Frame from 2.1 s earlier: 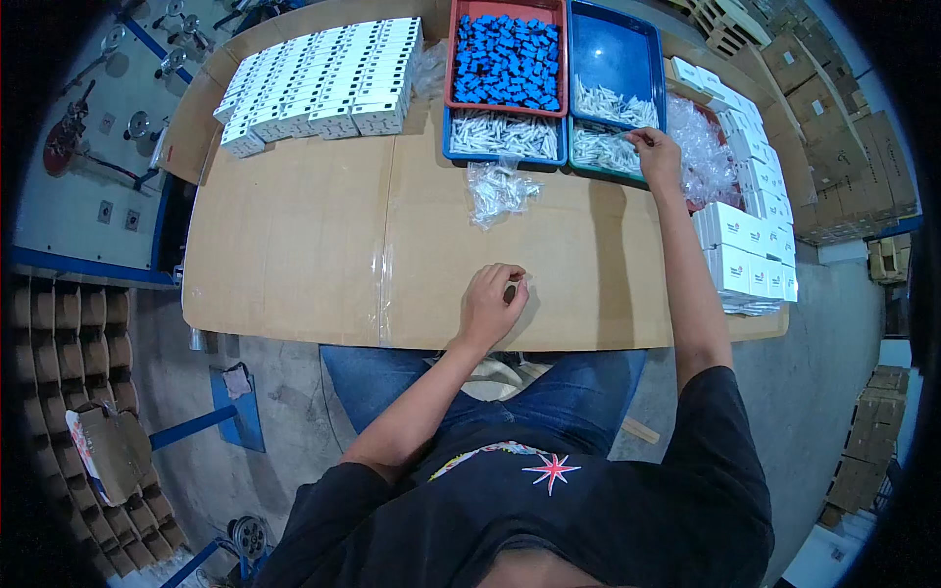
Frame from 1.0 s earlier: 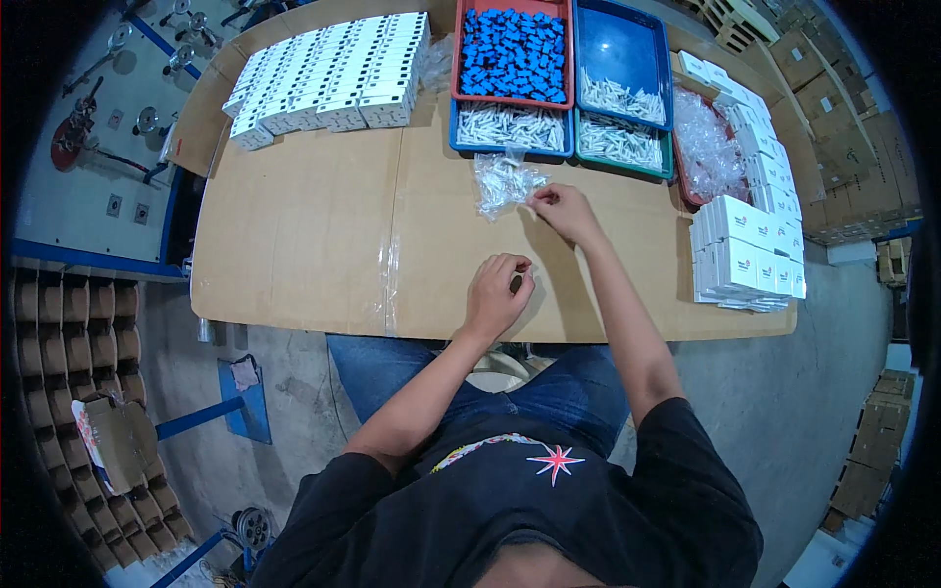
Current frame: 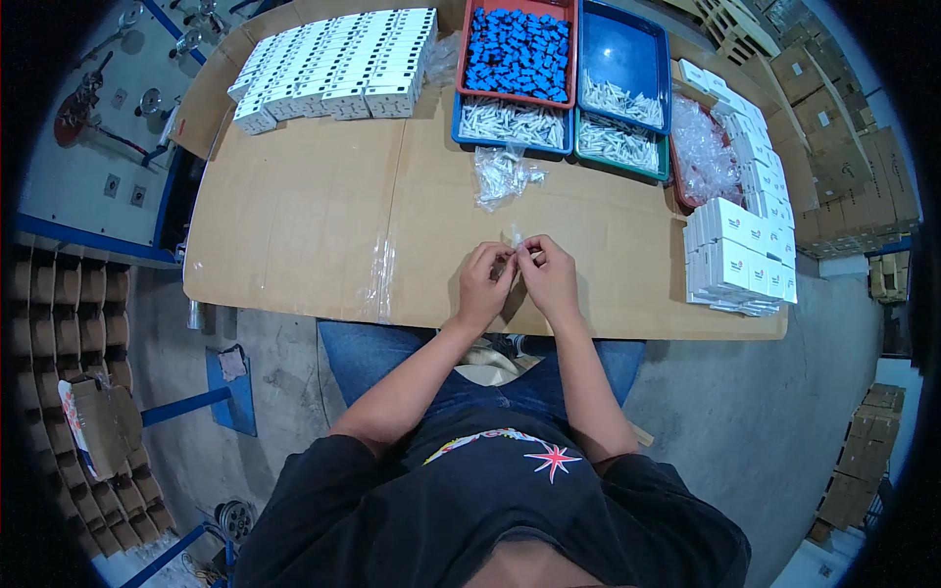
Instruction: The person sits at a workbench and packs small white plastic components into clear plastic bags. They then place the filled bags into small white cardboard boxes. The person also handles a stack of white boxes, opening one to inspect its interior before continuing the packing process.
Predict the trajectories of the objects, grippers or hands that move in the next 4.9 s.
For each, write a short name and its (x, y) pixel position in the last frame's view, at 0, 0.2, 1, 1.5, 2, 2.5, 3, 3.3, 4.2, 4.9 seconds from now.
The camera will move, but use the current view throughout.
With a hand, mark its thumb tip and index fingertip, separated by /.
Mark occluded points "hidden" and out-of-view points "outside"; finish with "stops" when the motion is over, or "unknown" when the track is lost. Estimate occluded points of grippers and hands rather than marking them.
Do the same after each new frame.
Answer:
small clear bag of white parts: (515, 238) (513, 245) (519, 243) (511, 249) (516, 252) (514, 256) (522, 263) (525, 255) (510, 250) (548, 224)
left hand: (511, 258)/(508, 251) (511, 259)/(507, 254) (512, 257)/(510, 254) (504, 252)/(502, 252) (513, 261)/(508, 248) (512, 266)/(514, 240) (514, 269)/(522, 248) (517, 266)/(521, 249) (510, 256)/(512, 246) (508, 254)/(504, 228)
right hand: (521, 250)/(524, 249) (519, 250)/(520, 245) (520, 250)/(521, 250) (523, 257)/(527, 253) (529, 259)/(517, 246) (523, 262)/(521, 254) (526, 271)/(524, 261) (533, 260)/(534, 255) (549, 202)/(543, 202) (560, 229)/(553, 225)

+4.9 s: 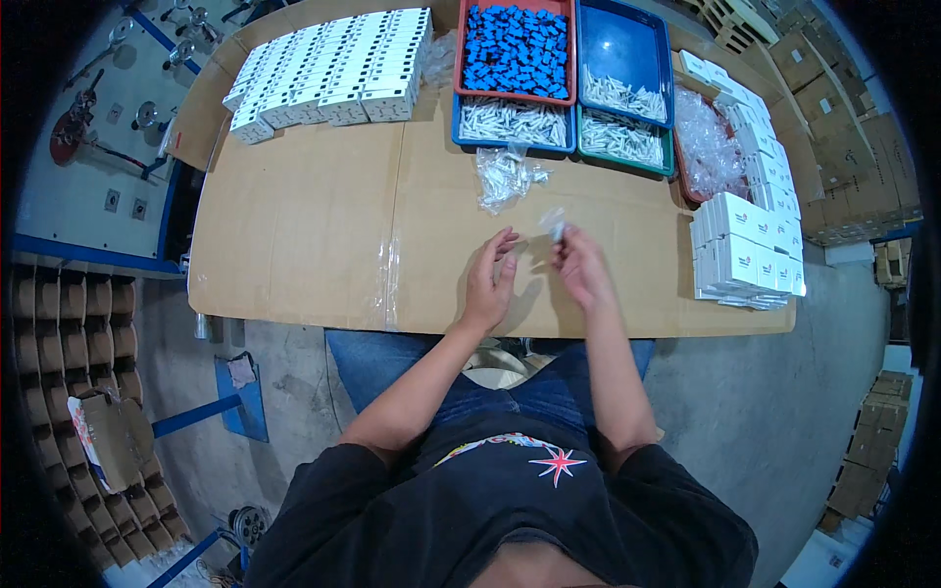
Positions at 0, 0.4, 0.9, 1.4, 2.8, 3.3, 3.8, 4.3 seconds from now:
small clear bag of white parts: (554, 225) (642, 129) (647, 130) hidden hidden hidden hidden hidden
left hand: (515, 257)/(509, 230) (533, 265)/(523, 237) (535, 269)/(524, 243) (533, 270)/(524, 246) (517, 257)/(516, 251) (518, 258)/(517, 255) stops
right hand: (567, 228)/(559, 225) (650, 123)/(653, 123) (656, 125)/(658, 122) (638, 131)/(635, 125) (526, 259)/(526, 254) (521, 263)/(520, 260) (523, 264)/(523, 263) (522, 269)/(524, 268)

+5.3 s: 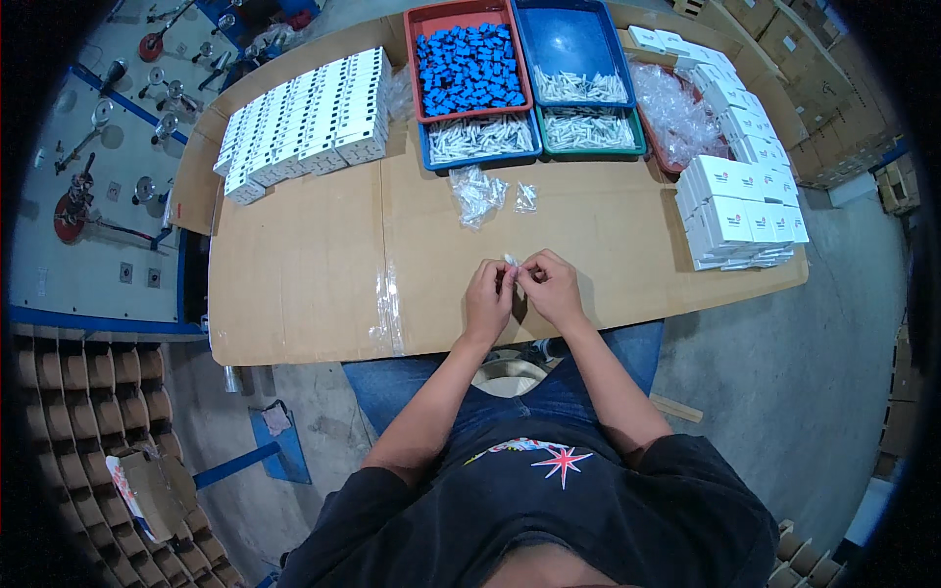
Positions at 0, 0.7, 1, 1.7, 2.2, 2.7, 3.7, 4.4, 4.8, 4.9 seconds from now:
small clear bag of white parts: (512, 265) (516, 264) (514, 261) (523, 266) (498, 263) (490, 263) (681, 59) (586, 104) (680, 96) hidden
left hand: (512, 271)/(507, 270) (518, 276)/(510, 271) (520, 275)/(508, 251) (518, 275)/(516, 263) (504, 266)/(498, 255) (482, 263)/(489, 249) (515, 271)/(504, 252) (518, 278)/(507, 259) stops
right hand: (520, 270)/(526, 270) (528, 259)/(529, 257) (529, 258)/(525, 258) (539, 255)/(535, 255) (529, 148)/(529, 145) (501, 266)/(493, 261) (692, 63)/(687, 62) (593, 99)/(592, 96) (669, 81)/(670, 85) (688, 84)/(691, 82)

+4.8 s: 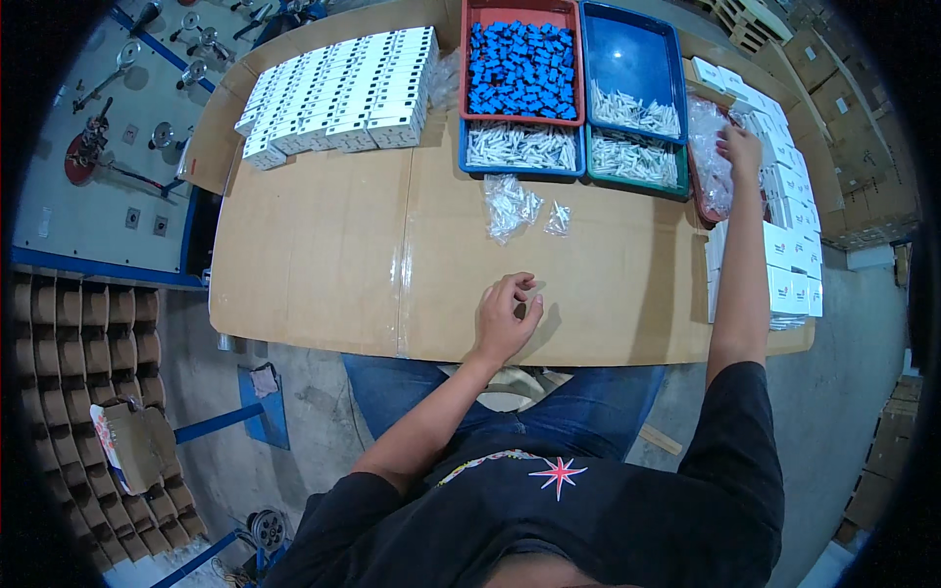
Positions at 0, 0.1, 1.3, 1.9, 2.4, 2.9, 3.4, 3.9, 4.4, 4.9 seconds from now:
small clear bag of white parts: (559, 219) (559, 219) (559, 219) (538, 245) (596, 253) (623, 260) (637, 171) (645, 101) (644, 90) (720, 137)
left hand: (535, 299)/(526, 279) (535, 300)/(527, 279) (535, 297)/(529, 279) (536, 296)/(531, 292) stops
right hand: (716, 122)/(715, 125) (734, 130)/(737, 127) (585, 229)/(583, 227) (533, 242)/(542, 233) (610, 236)/(595, 231) (634, 243)/(622, 238) (642, 154)/(645, 163) (633, 92)/(644, 95) (629, 75)/(656, 90) (706, 128)/(710, 130)

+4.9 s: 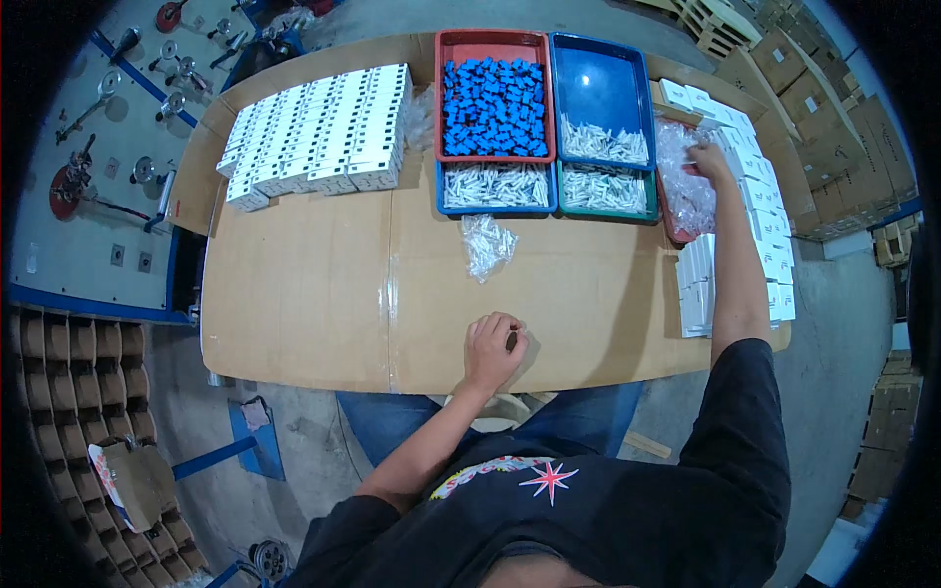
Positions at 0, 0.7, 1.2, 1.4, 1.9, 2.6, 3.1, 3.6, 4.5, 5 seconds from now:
small clear bag of white parts: hidden (501, 242) (544, 263) (562, 278) (593, 279) (614, 236) (620, 196) (674, 155) hidden hidden
small clear bag of white parts: hidden hidden hidden hidden hidden hidden hidden hidden (492, 253) (556, 260)
right hand: (678, 150)/(682, 151) (511, 261)/(509, 252) (546, 277)/(551, 271) (578, 274)/(579, 272) (607, 275)/(596, 268) (627, 220)/(618, 217) (605, 187)/(612, 188) (668, 153)/(674, 164) (498, 260)/(500, 249) (561, 251)/(558, 244)

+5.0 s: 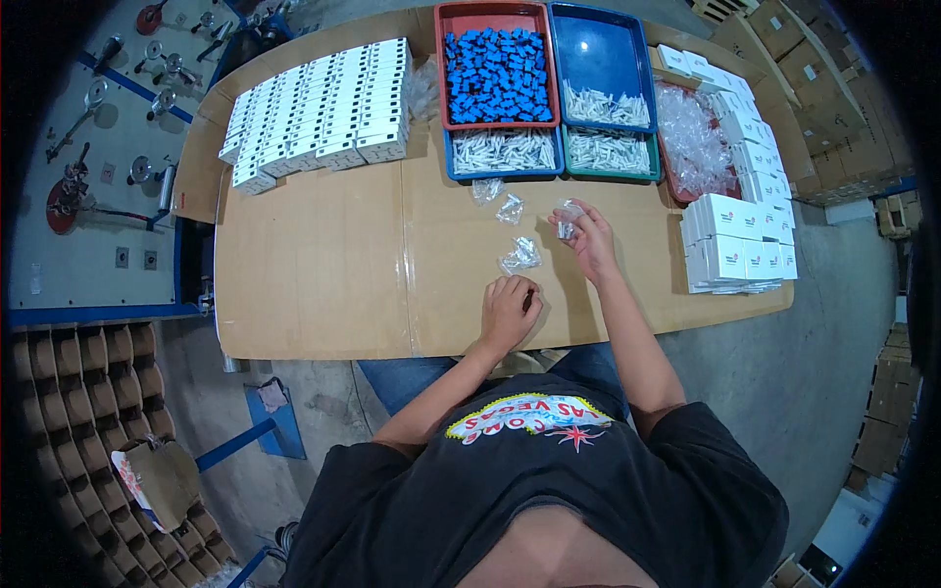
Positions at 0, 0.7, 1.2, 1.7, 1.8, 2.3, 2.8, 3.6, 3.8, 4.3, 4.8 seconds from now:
small clear bag of white parts: (568, 219) (609, 191) (623, 98) (612, 85) (618, 87) (629, 81) (674, 132) hidden hidden hidden hidden
small clear bag of white parts: (526, 251) (526, 251) (526, 251) (526, 251) (526, 251) (526, 251) (526, 251) (534, 250) (565, 237) (555, 234) (608, 177)
right hand: (573, 211)/(569, 203) (606, 169)/(613, 176) (611, 98)/(618, 96) (617, 78)/(622, 73) (621, 81)/(624, 74) (644, 79)/(647, 82) (669, 129)/(663, 123) (549, 252)/(545, 246) (574, 228)/(566, 221) (558, 225)/(556, 223) (600, 161)/(600, 161)

